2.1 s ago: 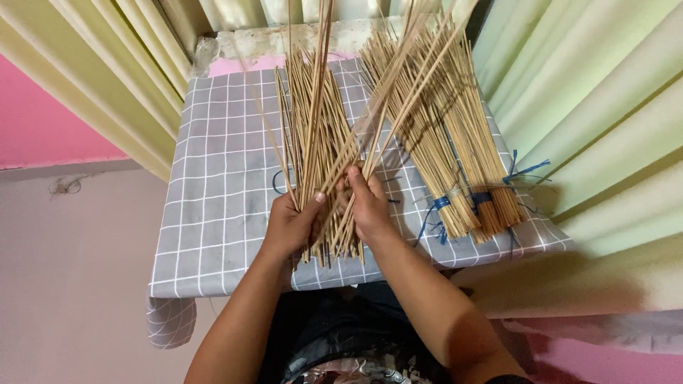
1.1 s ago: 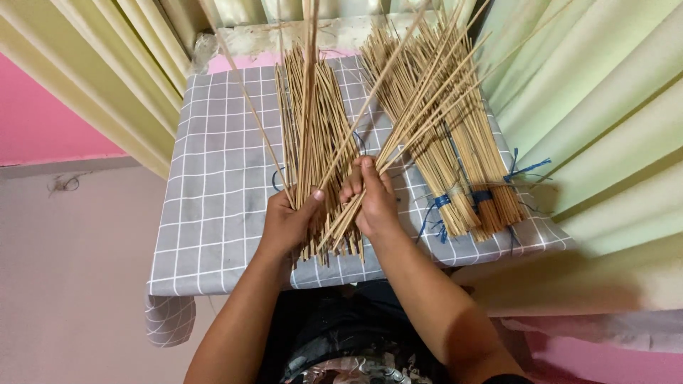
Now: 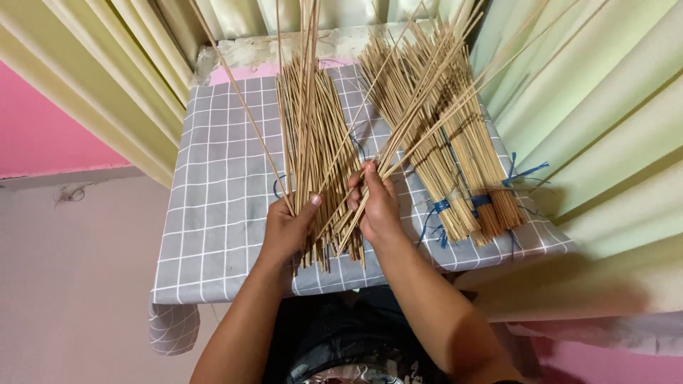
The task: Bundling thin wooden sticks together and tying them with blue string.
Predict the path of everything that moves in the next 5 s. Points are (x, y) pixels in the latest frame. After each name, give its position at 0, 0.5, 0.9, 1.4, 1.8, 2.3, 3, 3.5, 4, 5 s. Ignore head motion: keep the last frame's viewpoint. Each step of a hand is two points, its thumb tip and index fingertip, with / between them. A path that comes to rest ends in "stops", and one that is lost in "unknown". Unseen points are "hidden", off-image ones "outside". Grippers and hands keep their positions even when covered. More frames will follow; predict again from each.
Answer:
large bunch of thin wooden sticks: (408, 119) (373, 118) (397, 122) (377, 116) (388, 117) (384, 118) (389, 121) (392, 120) stops
handful of thin wooden sticks: (306, 115) (328, 118) (331, 122) (344, 130) (309, 127) (321, 139) (329, 149) (324, 142) (322, 147) (293, 139)
left hand: (318, 200)/(313, 217) (330, 204)/(321, 228) (325, 203)/(323, 227) (324, 204)/(319, 228) (319, 199)/(316, 222) (328, 208)/(324, 224) (332, 212)/(330, 226) (326, 210)/(325, 227) (330, 214)/(328, 230) (325, 209)/(329, 230)
right hand: (374, 165)/(365, 169) (350, 177)/(338, 174) (365, 169)/(351, 175) (354, 174)/(345, 175) (358, 173)/(351, 176) (353, 174)/(346, 191) (348, 176)/(345, 180) (350, 177)/(350, 188) (350, 176)/(346, 188) (343, 177)/(343, 187)

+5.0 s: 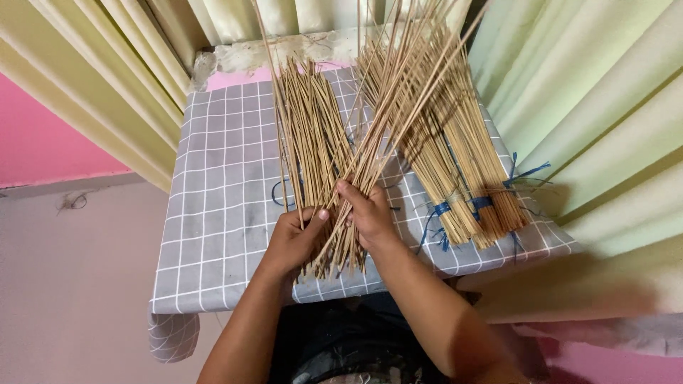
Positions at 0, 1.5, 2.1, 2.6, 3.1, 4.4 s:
large bunch of thin wooden sticks: (393, 119) (421, 116) (522, 167) (481, 110) (464, 111) (465, 110)
left hand: (324, 214)/(328, 235) (305, 209)/(331, 228) (376, 264)/(344, 251) (297, 225)/(280, 231) (309, 213)/(297, 213) (272, 189)/(277, 198)
right hand: (342, 181)/(342, 191) (368, 180)/(357, 182) (408, 208)/(410, 240) (389, 191)/(395, 217) (396, 182)/(396, 223) (395, 185)/(400, 227)

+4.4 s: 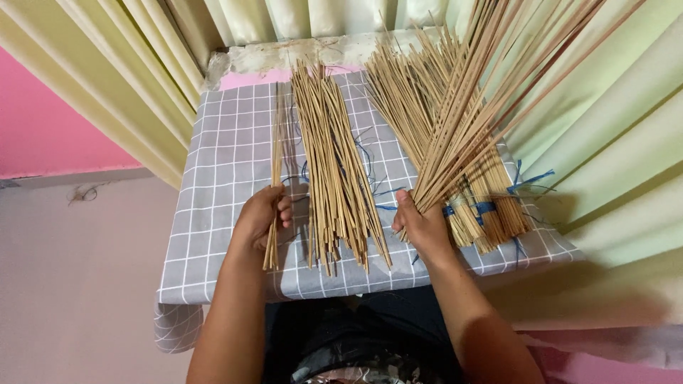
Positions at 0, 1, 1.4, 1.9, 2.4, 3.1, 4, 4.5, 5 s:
large bunch of thin wooden sticks: (472, 112) (487, 103) (393, 87) (375, 99) (377, 104) (398, 104) (393, 103) (402, 104) (412, 103)
small bunch of thin wooden sticks: (276, 171) (249, 121) (309, 102) (319, 113) (336, 120) (344, 118) (346, 121) (345, 118) (364, 128)
left hand: (278, 184)/(283, 193) (266, 199)/(278, 190) (309, 170)/(323, 165) (318, 182)/(329, 182) (327, 188)/(337, 185) (328, 188)/(338, 200) (325, 187)/(335, 210) (326, 186)/(336, 206) (324, 188)/(328, 215)
right hand: (400, 184)/(403, 226) (413, 182)/(406, 211) (342, 161)/(344, 162) (330, 165)/(328, 166) (334, 166)/(331, 175) (342, 163)/(339, 167) (342, 163)/(339, 163) (349, 162)/(344, 157) (356, 157)/(353, 158)

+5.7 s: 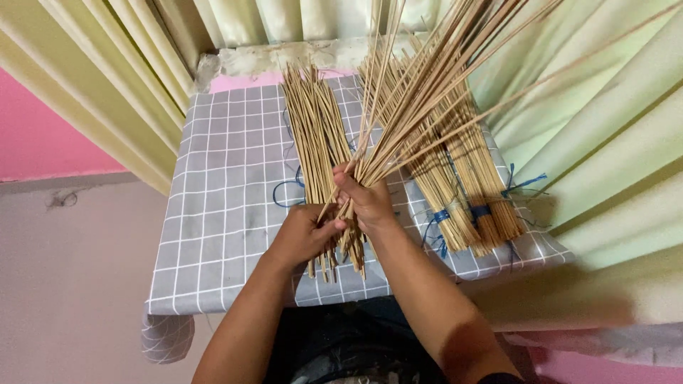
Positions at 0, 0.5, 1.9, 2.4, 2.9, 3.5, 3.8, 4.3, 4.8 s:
large bunch of thin wooden sticks: (418, 101) (447, 104) (449, 117) (450, 117) (450, 117) (451, 116) (451, 112) (453, 112) (458, 109)
few thin wooden sticks: hidden hidden hidden hidden hidden (287, 160) (282, 155) (272, 143) (246, 119)
left hand: (345, 226)/(328, 238) (345, 237)/(338, 219) (300, 202)/(299, 203) (296, 199)/(298, 202) (302, 201)/(301, 205) (295, 191)/(296, 198) (289, 189)/(287, 191) (284, 192)/(281, 189) (290, 193)/(285, 168)
right hand: (337, 174)/(337, 171) (384, 159)/(376, 190) (393, 193)/(399, 228) (395, 191)/(401, 226) (394, 192)/(401, 227) (395, 194)/(401, 228) (396, 194)/(401, 228) (397, 192)/(401, 227) (399, 199)/(402, 234)

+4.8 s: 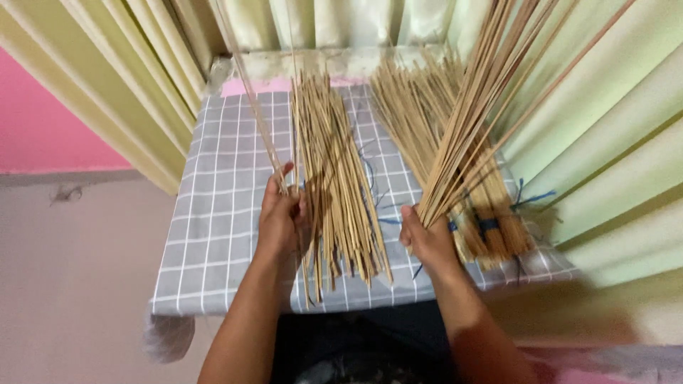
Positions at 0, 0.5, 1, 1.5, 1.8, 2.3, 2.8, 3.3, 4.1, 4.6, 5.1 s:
large bunch of thin wooden sticks: (472, 115) (472, 124) (470, 127) (429, 121) (463, 121) (463, 122) (479, 130) (494, 136) (475, 112) (456, 117) (456, 128)
few thin wooden sticks: (259, 117) (198, 126) (256, 137) (367, 153) (350, 136) (358, 134) (414, 148) hidden hidden hidden hidden
single thin wooden stick: hidden (310, 179) (310, 179) (310, 179) (310, 179) (310, 179) (310, 179) (310, 179) (310, 179) (311, 185) (246, 159)
left hand: (299, 194)/(295, 168) (230, 178)/(260, 184) (271, 204)/(285, 203) (345, 220)/(359, 235) (336, 222)/(350, 216) (338, 226)/(355, 223) (359, 244)/(364, 232) (368, 260)/(361, 236) (298, 250)/(296, 252) (303, 247)/(292, 266) (229, 242)/(227, 234)
right hand: (409, 204)/(410, 239) (410, 198)/(413, 235) (410, 199)/(411, 233) (358, 199)/(356, 197) (376, 189)/(368, 189) (378, 186)/(371, 183) (385, 194)/(376, 184) (413, 199)/(401, 228) (406, 209)/(413, 227) (403, 213)/(408, 237) (405, 216)/(408, 237)

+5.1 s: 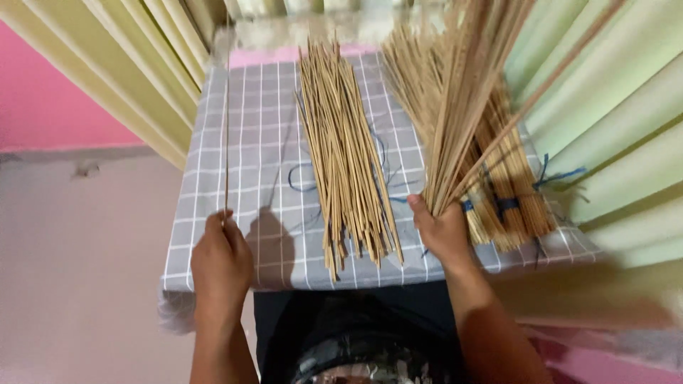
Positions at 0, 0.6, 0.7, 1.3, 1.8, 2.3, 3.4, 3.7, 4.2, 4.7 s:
large bunch of thin wooden sticks: (472, 101) (530, 123) (548, 123) (422, 95) (420, 87) (426, 95) (529, 104) (556, 114) (443, 98) (470, 107)
single thin wooden stick: (227, 133) (482, 152) hidden hidden hidden hidden hidden hidden hidden hidden
single thin wooden stick: hidden hidden hidden hidden hidden hidden hidden hidden (309, 142) (408, 119)
left hand: (231, 223)/(229, 215) (366, 255)/(375, 243) (360, 260)/(366, 254) (327, 239)/(314, 221) (322, 222)/(316, 218) (315, 224)/(310, 221) (375, 251)/(370, 245) (330, 218)/(323, 221) (303, 220)/(299, 222) (372, 255)/(370, 254)
right hand: (414, 196)/(416, 219) (407, 187)/(398, 180) (432, 168)/(420, 169) (395, 188)/(396, 205) (391, 196)/(402, 229) (397, 196)/(403, 227) (414, 199)/(408, 216) (443, 165)/(445, 197) (411, 191)/(417, 225) (378, 210)/(367, 193)

